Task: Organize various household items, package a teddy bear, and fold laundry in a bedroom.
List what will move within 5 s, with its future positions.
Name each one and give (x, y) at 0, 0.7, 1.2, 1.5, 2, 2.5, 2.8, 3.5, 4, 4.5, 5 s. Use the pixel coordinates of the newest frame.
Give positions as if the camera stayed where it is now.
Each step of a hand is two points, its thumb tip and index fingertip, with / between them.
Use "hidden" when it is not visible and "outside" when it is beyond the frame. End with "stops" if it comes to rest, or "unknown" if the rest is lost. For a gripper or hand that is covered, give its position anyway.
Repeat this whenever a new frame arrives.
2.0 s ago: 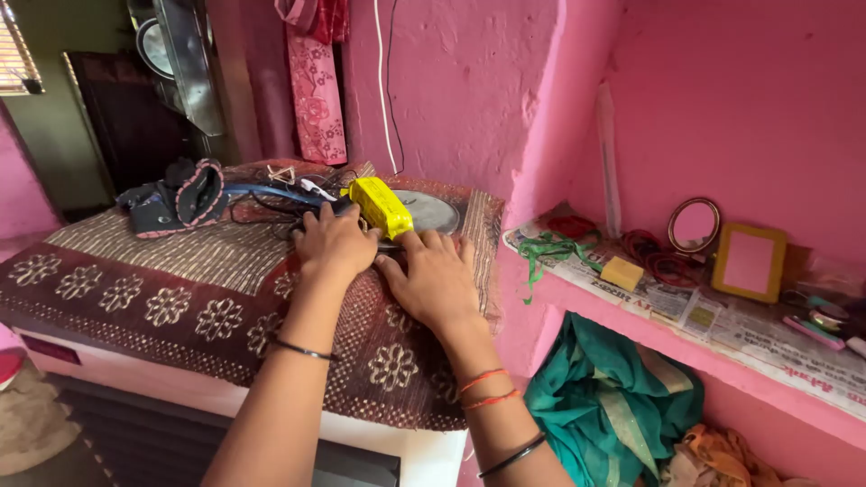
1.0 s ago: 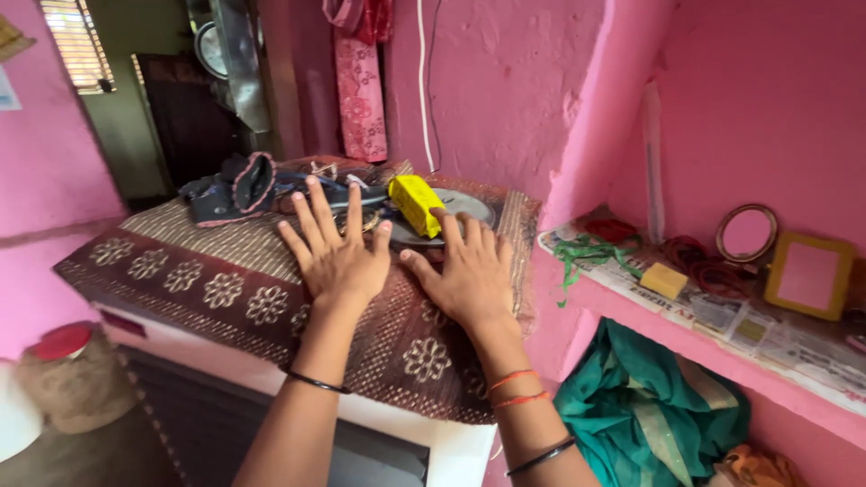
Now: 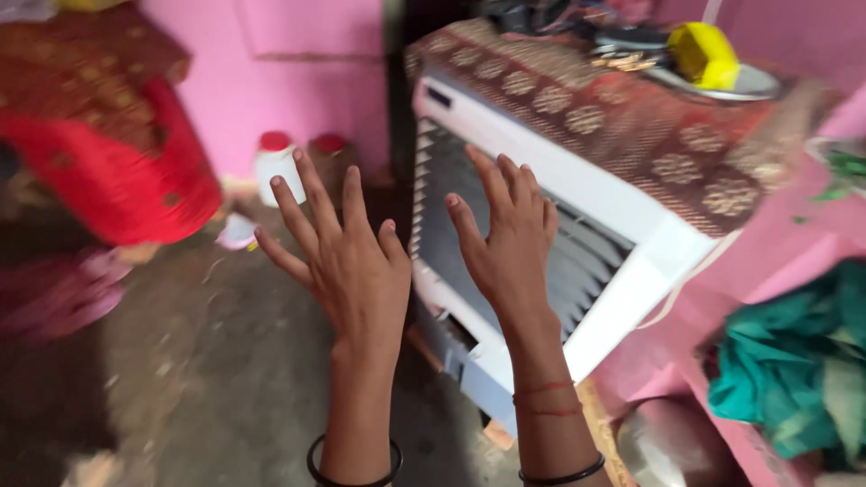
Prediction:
left hand: (390, 226)/(352, 171) outside unknown
right hand: (450, 202)/(472, 150) outside outside unknown

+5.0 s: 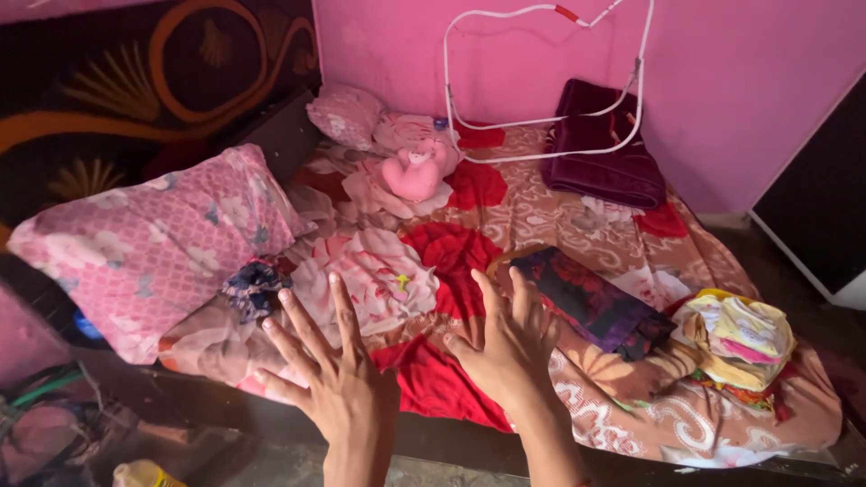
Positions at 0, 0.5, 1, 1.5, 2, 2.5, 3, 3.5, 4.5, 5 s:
small pink and green flower-shaped toy: (402, 284) (402, 284) (402, 284) (402, 284) (402, 284) (402, 284) (434, 285) (433, 302) (411, 239) (470, 225)
left hand: (367, 352)/(332, 280) (358, 291)/(321, 220) (360, 269)/(342, 202) (382, 255)/(380, 209) (425, 277)/(412, 245) (418, 324)/(415, 300) (424, 330)/(412, 305) (426, 338)/(411, 311) (417, 261)/(423, 266) (481, 258)/(487, 260)
right hand: (448, 339)/(482, 264) (428, 289)/(461, 231) (430, 267)/(458, 218) (429, 247)/(451, 212) (444, 276)/(458, 247) (443, 296)/(454, 270) (432, 305)/(435, 282) (439, 313)/(433, 305) (428, 251)/(436, 249) (480, 263)/(490, 255)

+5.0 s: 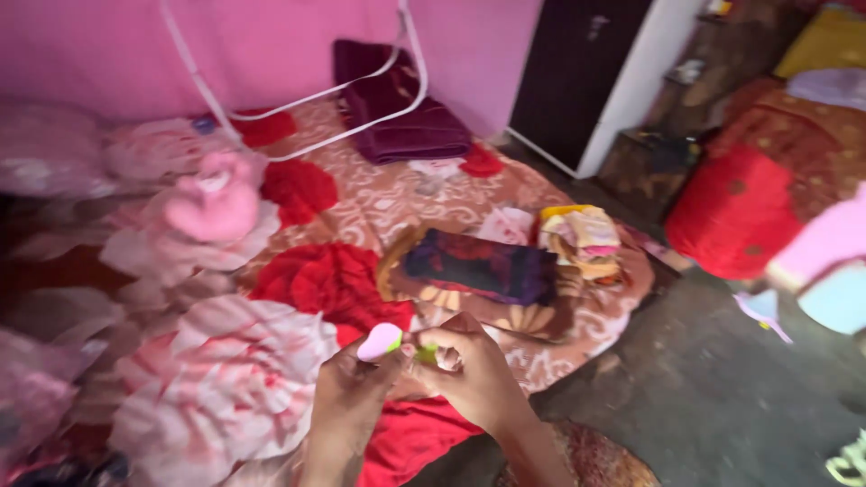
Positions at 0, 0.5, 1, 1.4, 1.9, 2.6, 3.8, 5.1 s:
small pink and green flower-shaped toy: (395, 345) (651, 344) outside outside outside hidden hidden hidden
left hand: (401, 352)/(403, 344) (596, 350)/(597, 328) outside outside outside unknown
right hand: (410, 367)/(414, 344) (610, 369)/(617, 355) outside outside outside unknown

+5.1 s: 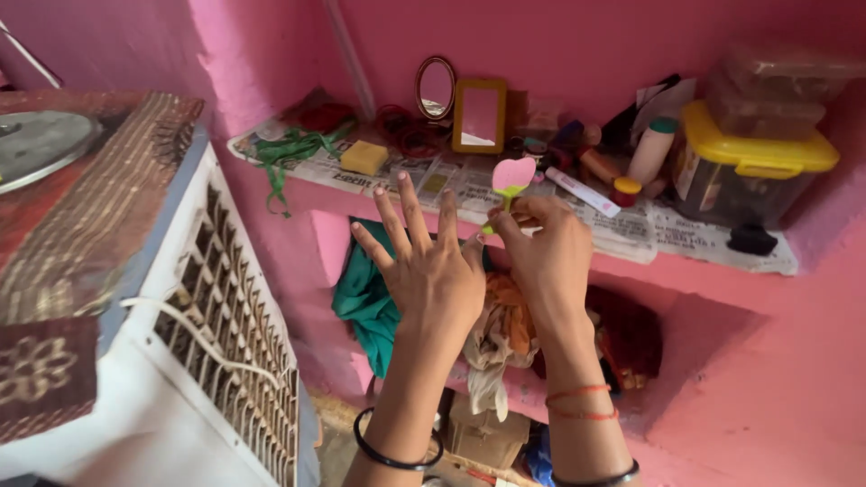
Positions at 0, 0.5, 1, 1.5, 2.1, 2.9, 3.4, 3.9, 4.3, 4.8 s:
small pink and green flower-shaped toy: (510, 189) (507, 166) (506, 168) (512, 168) (516, 165) (516, 165) (516, 165) hidden hidden hidden
left hand: (475, 241)/(444, 189) (486, 242)/(480, 200) (489, 253)/(487, 210) (493, 261)/(482, 202) (435, 285)/(397, 212) (344, 432)/(199, 374) outside unknown
right hand: (500, 216)/(511, 209) (494, 186)/(507, 187) (496, 188)/(513, 179) (510, 186)/(530, 172) (427, 256)/(479, 171) (337, 426)/(360, 311) outside outside unknown

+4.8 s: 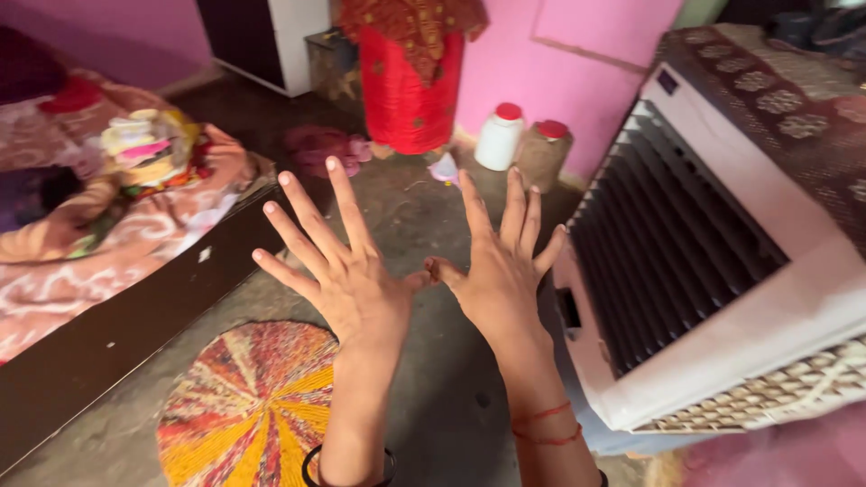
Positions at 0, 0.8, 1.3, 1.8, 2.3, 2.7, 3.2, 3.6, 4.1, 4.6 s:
left hand: (431, 281)/(327, 166) (244, 231)/(56, 139) (94, 257)/outside outside outside outside outside outside outside outside
right hand: (430, 268)/(468, 172) (244, 220)/(240, 118) (91, 248)/(59, 125) outside outside outside outside outside outside outside

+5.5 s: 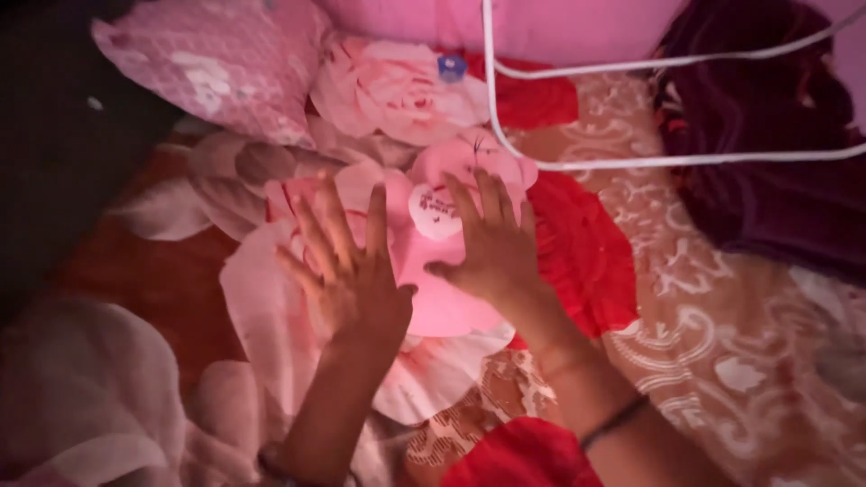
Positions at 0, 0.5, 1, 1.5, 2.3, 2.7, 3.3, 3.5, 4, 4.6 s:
pink teddy bear: (444, 237) (441, 250) (435, 269) (427, 346) (367, 359) hidden hidden hidden hidden hidden
left hand: (413, 285)/(375, 183) (410, 273)/(383, 215) (421, 317)/(354, 275) (398, 344)/(328, 273) (318, 370)/(259, 299) outside unknown
right hand: (429, 274)/(450, 175) (421, 274)/(425, 205) (450, 286)/(432, 255) (430, 361)/(401, 309) unknown

